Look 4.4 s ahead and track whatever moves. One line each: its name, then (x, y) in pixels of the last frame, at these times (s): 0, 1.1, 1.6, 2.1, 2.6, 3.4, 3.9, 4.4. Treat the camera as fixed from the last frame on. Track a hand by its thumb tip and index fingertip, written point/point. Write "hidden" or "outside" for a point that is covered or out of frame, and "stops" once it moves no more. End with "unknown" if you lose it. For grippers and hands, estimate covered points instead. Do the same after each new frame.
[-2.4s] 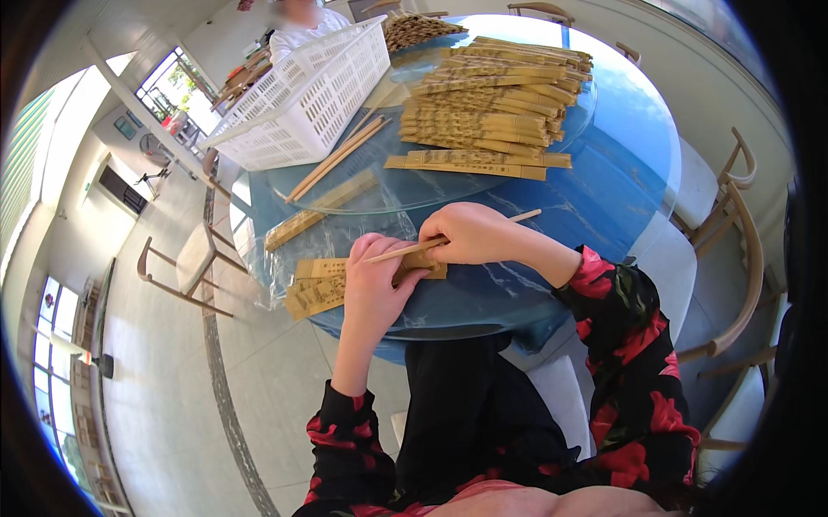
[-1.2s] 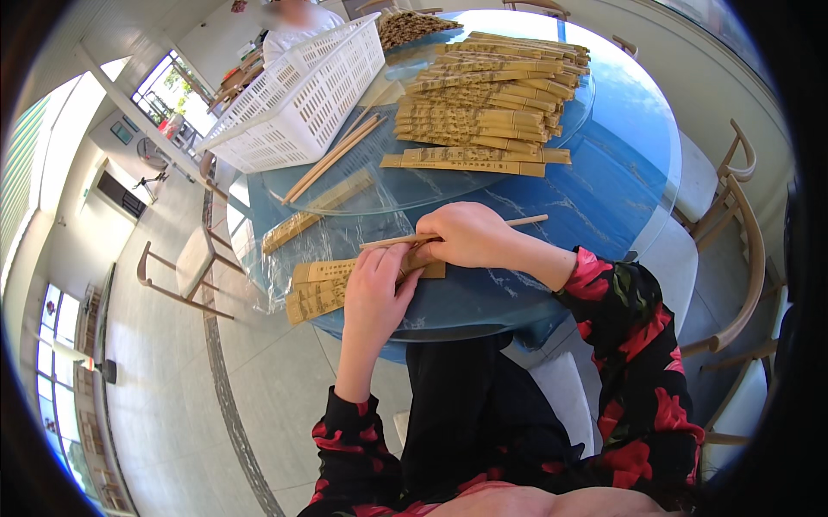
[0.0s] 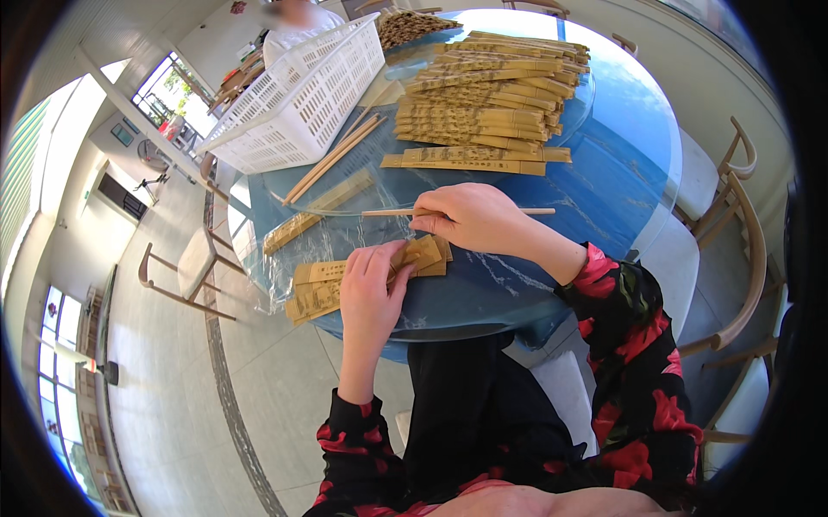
wooden chopstick: (458, 212) (500, 199) (475, 215) (470, 223) (469, 215) hidden hidden hidden
printed brown paper chopstick sleeve: hidden (366, 272) (361, 279) (355, 292) (351, 285) (344, 287) (347, 287) (340, 280)
left hand: (409, 267)/(399, 246) (409, 264)/(397, 240) (415, 268)/(401, 250) (399, 262)/(381, 241) (389, 254)/(388, 253) (377, 253)/(375, 253) (381, 254)/(378, 253) (394, 262)/(393, 258)
right hand: (418, 226)/(422, 220) (443, 236)/(443, 233) (429, 247)/(431, 242) (427, 247)/(425, 242) (421, 250)/(423, 238) (425, 252)/(411, 245) (425, 245)/(420, 237) (421, 268)/(416, 265)

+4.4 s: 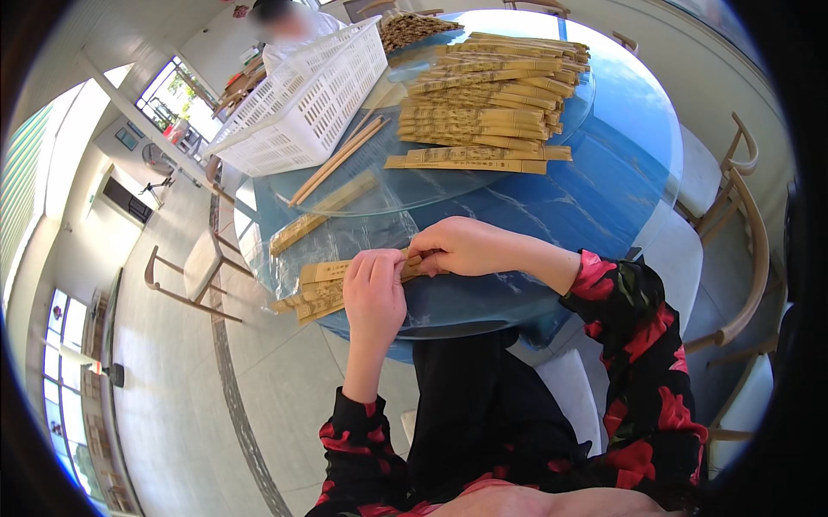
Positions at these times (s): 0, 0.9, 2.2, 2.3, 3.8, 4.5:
wooden chopstick: (342, 160) (342, 160) (389, 163) (379, 164) (370, 146) (440, 202)
printed brown paper chopstick sleeve: (344, 280) (367, 286) (368, 276) (368, 276) (372, 282) (343, 288)
left hand: (397, 262)/(396, 259) (429, 249)/(426, 247) (425, 244)/(422, 245) (425, 244)/(421, 245) (426, 247)/(424, 245) (374, 247)/(373, 246)
right hand: (423, 268)/(418, 265) (372, 186)/(366, 176) (390, 156)/(393, 146) (393, 154)/(393, 145) (375, 159)/(370, 163) (476, 183)/(463, 183)

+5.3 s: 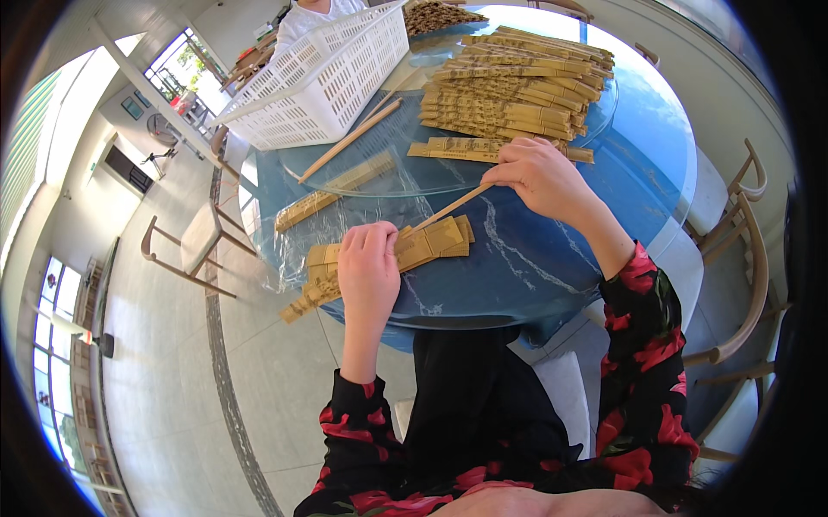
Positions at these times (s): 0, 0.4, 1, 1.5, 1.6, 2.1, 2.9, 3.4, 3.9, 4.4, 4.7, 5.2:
wooden chopstick: (463, 199) (429, 229) (446, 211) (422, 240) hidden hidden hidden hidden hidden hidden hidden hidden
printed brown paper chopstick sleeve: (349, 274) (349, 276) (353, 274) (358, 263) (356, 266) (368, 262) (375, 263) (471, 92) (492, 107) stops
left hand: (389, 233)/(389, 233) (398, 237)/(398, 234) (392, 231)/(389, 231) (403, 241)/(402, 238) (401, 239)/(399, 238) (428, 242)/(429, 240) (420, 241)/(421, 233) (447, 251)/(443, 230) (450, 257)/(442, 236) (408, 235)/(405, 217) (305, 175)/(305, 166) (306, 180)/(302, 179)
right hand: (499, 180)/(489, 181) (473, 208)/(470, 198) (472, 185)/(492, 188) (436, 231)/(454, 233) (436, 231)/(448, 242) (450, 246)/(437, 241) (435, 247)/(439, 243) (541, 98)/(540, 103) (539, 105)/(535, 95) (455, 209)/(451, 207) stops

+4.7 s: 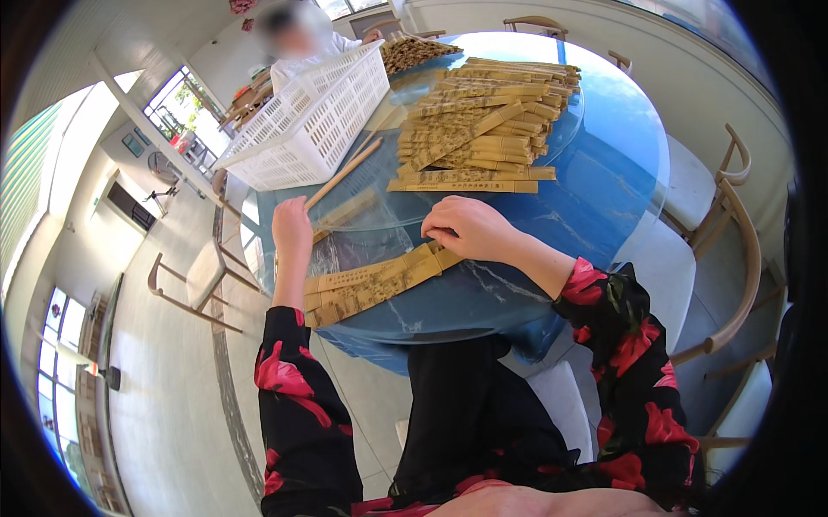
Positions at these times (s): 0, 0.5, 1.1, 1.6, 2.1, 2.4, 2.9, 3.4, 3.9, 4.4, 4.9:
wooden chopstick: (342, 176) (339, 179) (461, 215) (464, 219) (448, 225) (444, 236) (446, 247) (443, 251) (444, 248) (442, 252) (473, 223)
left hand: (306, 209)/(306, 201) (307, 214)/(303, 213) (394, 273)/(385, 266) (425, 274)/(419, 261) (413, 267)/(413, 260) (436, 276)/(425, 256) (437, 281)/(426, 257) (419, 273)/(420, 263) (433, 278)/(426, 260) (436, 284)/(427, 265) (427, 277)/(416, 263)
right hand: (435, 234)/(431, 234) (435, 231)/(431, 231) (441, 235)/(419, 223) (454, 221)/(459, 220) (443, 243)/(452, 243) (446, 249)/(449, 250) (451, 263)/(449, 264) (449, 265)/(449, 272) (448, 266)/(447, 264) (444, 271)/(448, 265) (469, 224)/(463, 234)

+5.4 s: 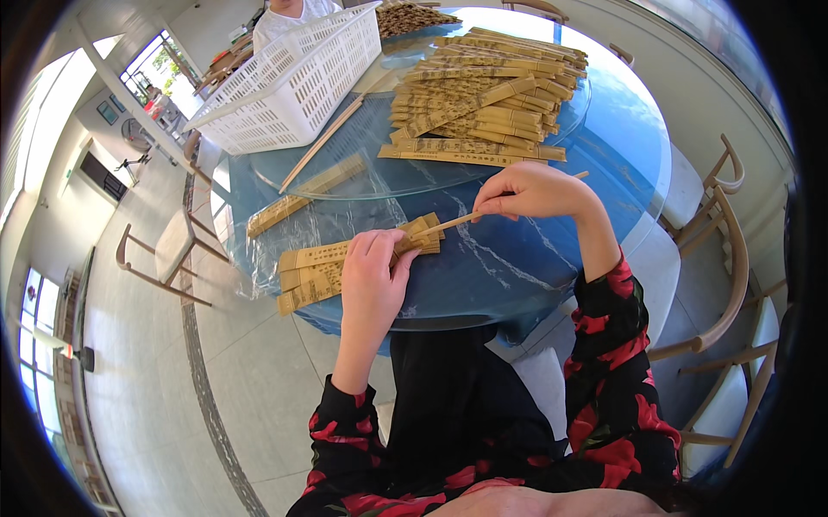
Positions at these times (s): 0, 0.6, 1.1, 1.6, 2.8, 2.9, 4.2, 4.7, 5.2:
wooden chopstick: (498, 207) (494, 216) (479, 226) (436, 227) hidden hidden hidden hidden hidden
wooden chopstick: (322, 143) (322, 143) (322, 143) (322, 143) (322, 143) (322, 143) (322, 143) (332, 137) (389, 158)
printed brown paper chopstick sleeve: (358, 270) (360, 270) (350, 274) (353, 266) (357, 257) (358, 259) (377, 263) (372, 264) (361, 257)
left hand: (411, 252)/(398, 237) (415, 253)/(405, 238) (405, 248)/(407, 242) (397, 248)/(398, 242) (393, 249)/(383, 221) (394, 252)/(386, 225) (424, 249)/(419, 228) (428, 248)/(418, 227) (405, 246)/(397, 228)
right hand: (483, 209)/(480, 221) (474, 218)/(474, 226) (455, 235)/(449, 234) (436, 235)/(436, 225) (440, 220)/(446, 219) (439, 221)/(446, 222) (361, 156)/(340, 143) (346, 151)/(338, 151) (404, 167)/(365, 161)

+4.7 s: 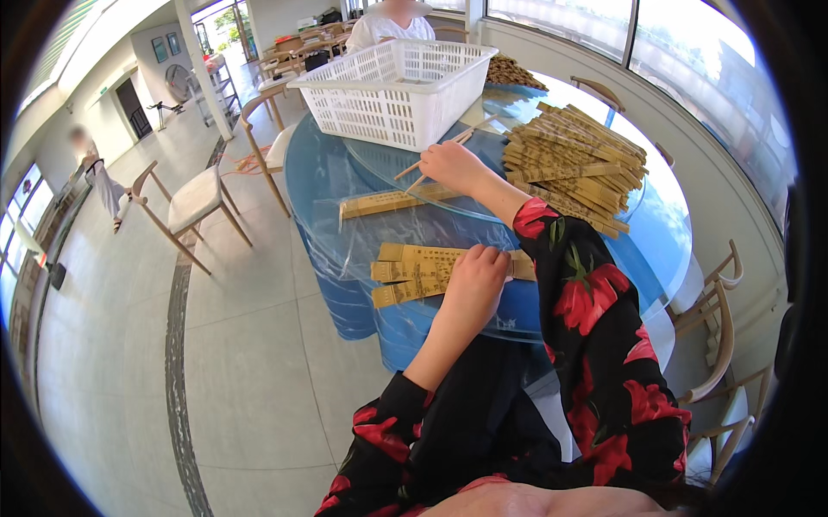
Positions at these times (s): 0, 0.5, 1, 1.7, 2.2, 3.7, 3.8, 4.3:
wooden chopstick: (448, 154) (545, 192) (599, 229) (580, 247) (544, 255) (574, 253) hidden hidden
printed brown paper chopstick sleeve: (449, 280) (448, 271) (440, 274) (445, 279) (442, 280) (460, 280) (464, 269) (462, 267)
left hand: (505, 279)/(504, 258) (489, 271)/(489, 253) (470, 269)/(470, 251) (477, 273)/(480, 255) (476, 274)/(479, 253) (468, 271)/(479, 250) stops
right hand: (437, 171)/(430, 168) (512, 203)/(487, 187) (558, 239)/(546, 231) (520, 260)/(513, 237) (531, 248)/(524, 234) (546, 246)/(518, 248) (533, 256)/(509, 256) (532, 260)/(505, 255)

